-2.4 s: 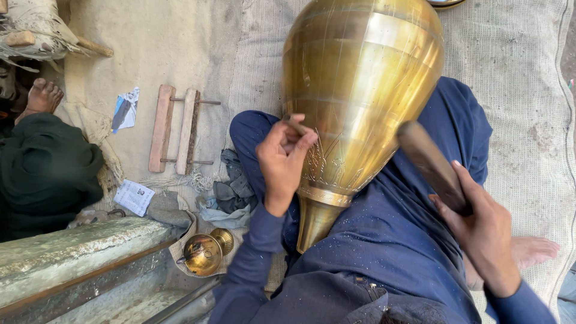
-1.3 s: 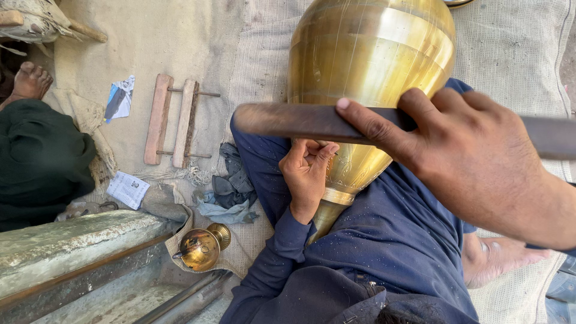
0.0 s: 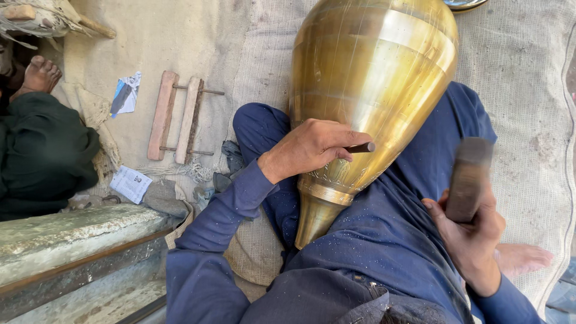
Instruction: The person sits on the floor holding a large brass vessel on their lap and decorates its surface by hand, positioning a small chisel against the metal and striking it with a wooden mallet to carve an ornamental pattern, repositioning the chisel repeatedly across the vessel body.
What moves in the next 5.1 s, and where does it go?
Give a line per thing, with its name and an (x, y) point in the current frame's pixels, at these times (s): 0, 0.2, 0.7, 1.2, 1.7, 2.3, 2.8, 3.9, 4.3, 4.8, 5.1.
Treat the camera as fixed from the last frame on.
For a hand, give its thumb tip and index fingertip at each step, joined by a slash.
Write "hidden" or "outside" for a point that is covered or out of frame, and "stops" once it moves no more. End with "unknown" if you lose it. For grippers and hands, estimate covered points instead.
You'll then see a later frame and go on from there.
small metal chisel: (359, 148) (354, 146) (364, 149) (351, 141) (355, 144) (324, 143) (318, 149) (349, 145) (362, 152) (365, 166) (367, 176)
dark wooden mallet stick: (468, 182) (453, 168) (444, 173) (437, 165) (459, 167) (431, 142) (427, 140) (441, 177) (436, 186) (448, 201) (439, 217)
left hand: (352, 158)/(373, 137) (348, 156)/(365, 135) (354, 156)/(379, 138) (351, 155)/(359, 129) (351, 157)/(363, 130) (336, 148)/(325, 146) (331, 148)/(317, 149) (348, 160)/(357, 133) (354, 165)/(373, 140) (353, 170)/(380, 159) (353, 167)/(378, 172)
right hand: (431, 195)/(473, 162) (434, 201)/(471, 158) (435, 196)/(469, 163) (447, 199)/(453, 147) (448, 185)/(451, 137) (429, 172)/(402, 121) (433, 158)/(383, 122) (447, 208)/(462, 158) (439, 217)/(462, 178) (437, 225)/(474, 198) (435, 226)/(460, 206)

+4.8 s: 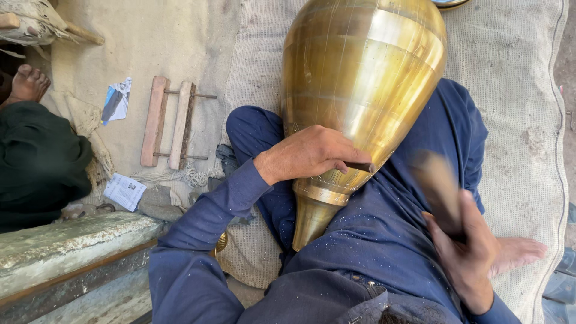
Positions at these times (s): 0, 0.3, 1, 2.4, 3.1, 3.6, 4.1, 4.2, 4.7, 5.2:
small metal chisel: (360, 166) (363, 176) (359, 156) (304, 146) (319, 154) (354, 148) (355, 144) (340, 142) (341, 151) (330, 151)
dark wooden mallet stick: (443, 198) (435, 214) (457, 182) (431, 128) (432, 151) (438, 174) (441, 179) (426, 183) (448, 164) (425, 155)
left hand: (348, 170)/(374, 159) (348, 167)/(373, 171) (348, 162)/(374, 142) (321, 150)/(301, 136) (337, 153)/(328, 151) (354, 160)/(363, 132) (354, 158)/(362, 136) (345, 157)/(344, 130) (346, 159)/(348, 134) (343, 157)/(334, 145)
right hand: (433, 222)/(469, 194) (432, 223)/(455, 202) (436, 202)/(481, 171) (437, 137)/(400, 101) (451, 163)/(406, 133) (457, 211)/(466, 165) (436, 211)/(463, 172) (429, 212)/(444, 171) (446, 182)/(440, 138) (438, 186)/(418, 134)

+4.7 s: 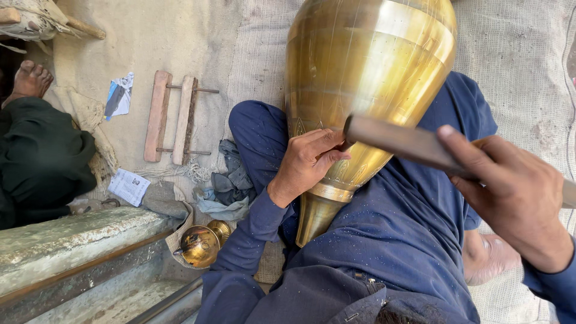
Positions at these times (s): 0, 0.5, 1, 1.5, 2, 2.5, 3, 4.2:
small metal chisel: (345, 146) (333, 147) (325, 149) hidden hidden hidden (324, 157) (352, 138)
dark wooden mallet stick: (455, 159) (431, 151) (428, 144) (412, 152) (426, 173) (426, 165) (441, 156) (447, 176)
left hand: (350, 155)/(352, 129) (347, 152)/(337, 140) (343, 152)/(336, 145) (333, 155)/(325, 159) (329, 161)/(315, 154) (327, 158)/(312, 153) (342, 158)/(334, 146) (352, 152)/(362, 128)
right hand: (452, 177)/(447, 132) (444, 182)/(424, 129) (437, 177)/(417, 122) (424, 177)/(381, 134) (425, 179)/(375, 150) (430, 172)/(372, 148) (467, 172)/(422, 138) (439, 203)/(471, 162)

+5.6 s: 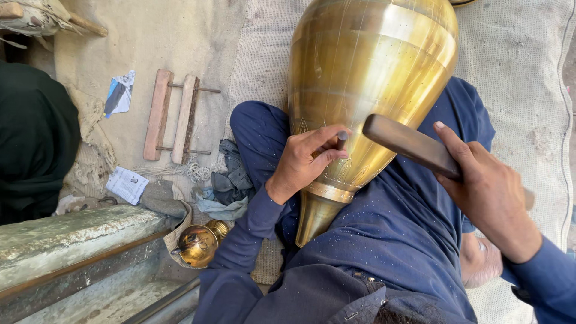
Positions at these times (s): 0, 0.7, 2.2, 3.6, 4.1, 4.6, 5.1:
small metal chisel: (341, 140) (351, 147) (363, 163) (324, 141) (349, 144) (357, 151) (347, 153)
dark wooden mallet stick: (445, 160) (453, 162) (445, 192) (445, 147) (481, 153) (442, 174) (432, 186)
left hand: (345, 154)/(346, 126) (350, 161)/(360, 131) (350, 168)/(375, 155) (335, 150)/(327, 128) (347, 156)/(355, 130) (350, 160)/(370, 139) (346, 165)/(358, 141)
right hand: (437, 174)/(441, 121) (437, 190)/(471, 134) (440, 210)/(474, 180) (431, 163)/(425, 116) (431, 180)/(451, 150) (431, 198)/(448, 169) (422, 201)/(437, 162)

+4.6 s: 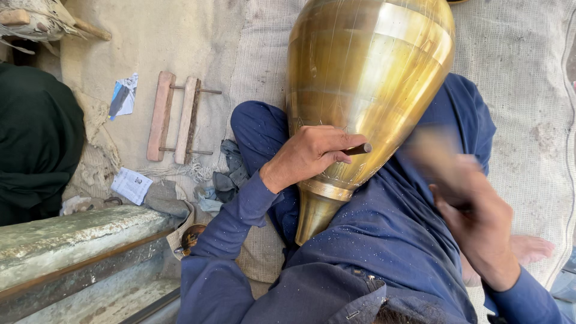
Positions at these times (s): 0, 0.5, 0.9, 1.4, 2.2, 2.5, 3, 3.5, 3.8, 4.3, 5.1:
small metal chisel: (356, 149) (346, 151) (344, 150) (328, 149) (325, 156) (324, 159) (322, 162) hidden hidden hidden (329, 148)
dark wooden mallet stick: (443, 171) (434, 184) (470, 149) (440, 161) (434, 165) (440, 173) (439, 172) (437, 179) (436, 174) (440, 181) (449, 159)
left hand: (350, 159)/(369, 137) (346, 163)/(357, 139) (346, 161)/(353, 140) (339, 155)/(329, 145) (337, 160)/(332, 149) (337, 160)/(329, 153) (338, 164)/(333, 154) (330, 165)/(326, 150) (335, 167)/(328, 153) (336, 168)/(329, 159) (340, 157)/(330, 138)
right hand: (433, 196)/(449, 166) (424, 199)/(438, 159) (437, 172)/(478, 126) (427, 188)/(415, 139) (427, 191)/(411, 136) (433, 196)/(410, 151) (438, 191)/(408, 158) (416, 204)/(402, 162) (421, 204)/(406, 151) (428, 202)/(401, 161) (437, 169)/(428, 118)

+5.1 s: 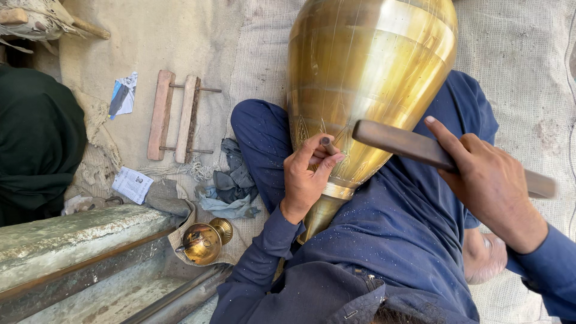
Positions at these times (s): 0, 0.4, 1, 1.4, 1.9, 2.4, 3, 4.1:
small metal chisel: (329, 147) (329, 147) (344, 150) (345, 151) (348, 155) (348, 157) (347, 161) (344, 167)
dark wooden mallet stick: (450, 157) (444, 150) (459, 161) (441, 160) (460, 172) (441, 167) (457, 181) (448, 188)
left hand: (341, 155)/(331, 136) (342, 154)/(332, 138) (349, 159)/(345, 133) (349, 162)/(348, 138) (350, 166)/(353, 143) (347, 168)/(352, 148) (347, 170)/(355, 149) (346, 175)/(354, 156)
right hand: (438, 168)/(429, 116) (428, 177)/(425, 114) (458, 185)/(437, 135) (447, 186)/(441, 131) (450, 190)/(442, 146) (437, 197)/(448, 140) (446, 196)/(439, 156) (438, 203)/(431, 164)

